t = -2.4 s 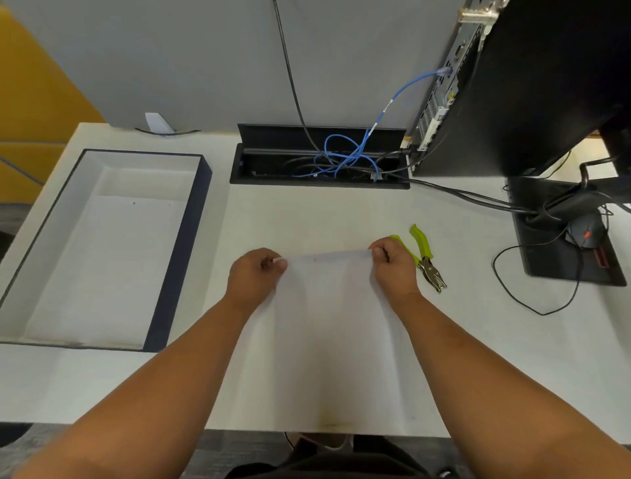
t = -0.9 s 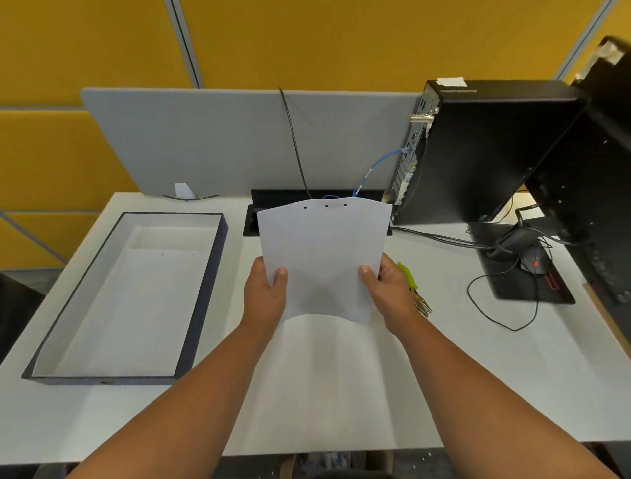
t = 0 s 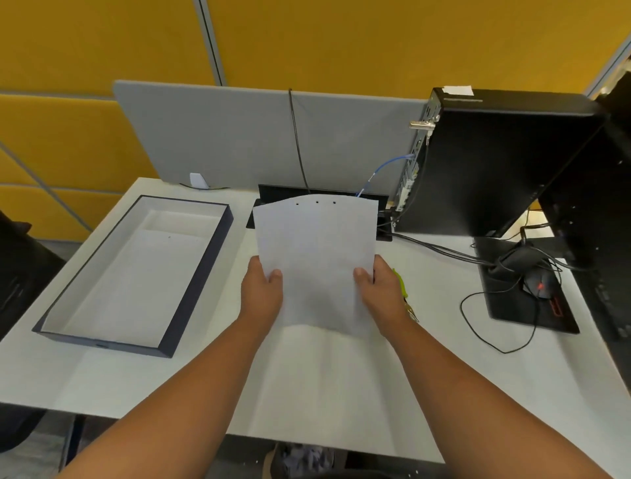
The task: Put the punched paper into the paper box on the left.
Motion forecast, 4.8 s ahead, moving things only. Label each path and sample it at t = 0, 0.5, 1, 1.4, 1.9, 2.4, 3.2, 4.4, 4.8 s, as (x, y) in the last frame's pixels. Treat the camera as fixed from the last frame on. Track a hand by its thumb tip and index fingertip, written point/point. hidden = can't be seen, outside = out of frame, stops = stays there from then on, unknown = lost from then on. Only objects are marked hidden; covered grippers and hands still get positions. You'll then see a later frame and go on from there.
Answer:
white punched paper sheets: (317, 263) (320, 261) (320, 261) (321, 261) (321, 263) (304, 265) (201, 274) (148, 282) (138, 281)
left hand: (275, 269)/(271, 258) (279, 272)/(275, 262) (279, 269)/(272, 264) (273, 269)/(273, 264) (271, 271)/(273, 264) (252, 269)/(254, 260) (170, 281)/(157, 242) (117, 292)/(125, 268) (134, 287)/(142, 264)
right hand: (361, 270)/(358, 264) (355, 273)/(359, 262) (353, 264)/(362, 255) (358, 259)/(363, 252) (360, 264)/(364, 259) (345, 266)/(350, 256) (255, 264)/(253, 251) (185, 289)/(188, 282) (187, 277)/(189, 265)

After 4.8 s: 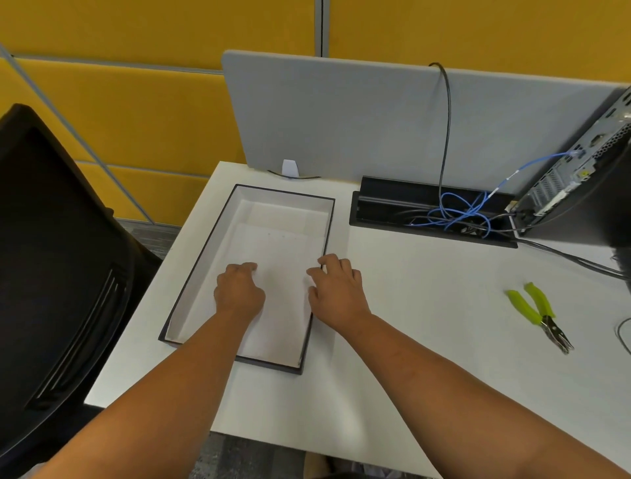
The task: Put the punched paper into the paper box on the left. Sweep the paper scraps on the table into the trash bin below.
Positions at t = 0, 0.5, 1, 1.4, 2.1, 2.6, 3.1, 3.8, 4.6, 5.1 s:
left hand: (248, 291)/(251, 264) (310, 279)/(317, 260) (381, 311)/(369, 284) (384, 328)/(367, 288) (382, 329)/(368, 285) (379, 329)/(366, 284) (375, 327)/(367, 284) (389, 382)/(384, 358) (390, 392)/(393, 371) (412, 436)/(415, 419)
right hand: (314, 286)/(311, 270) (375, 295)/(372, 278) (466, 332)/(472, 313) (484, 337)/(499, 314) (452, 311)/(441, 289) (423, 288)/(410, 267) (448, 350)/(427, 330) (508, 390)/(497, 358) (490, 451)/(471, 422) (530, 450)/(517, 414)

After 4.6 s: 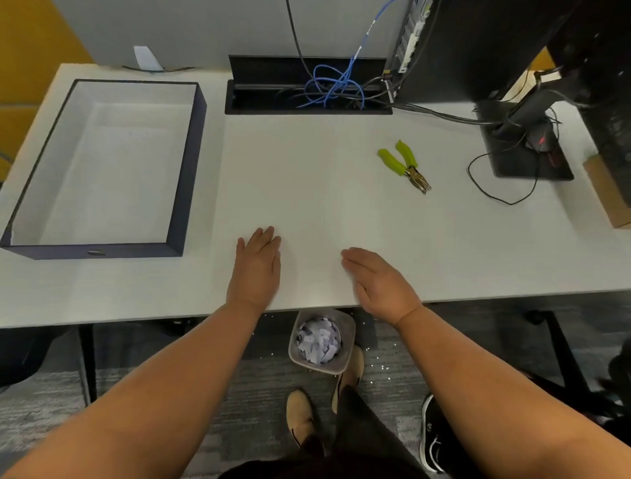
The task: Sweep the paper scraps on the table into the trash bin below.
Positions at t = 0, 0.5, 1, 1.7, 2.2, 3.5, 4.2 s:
left hand: (272, 254)/(276, 238) (291, 282)/(295, 270) (318, 311)/(318, 300) (323, 312)/(349, 314) (335, 313)/(353, 309) (319, 320)/(318, 327) (319, 299)/(303, 260)
right hand: (355, 276)/(343, 261) (389, 269)/(379, 245) (386, 276)/(377, 249) (361, 286)/(349, 271) (355, 320)/(344, 307) (375, 329)/(356, 311) (375, 298)/(372, 267)

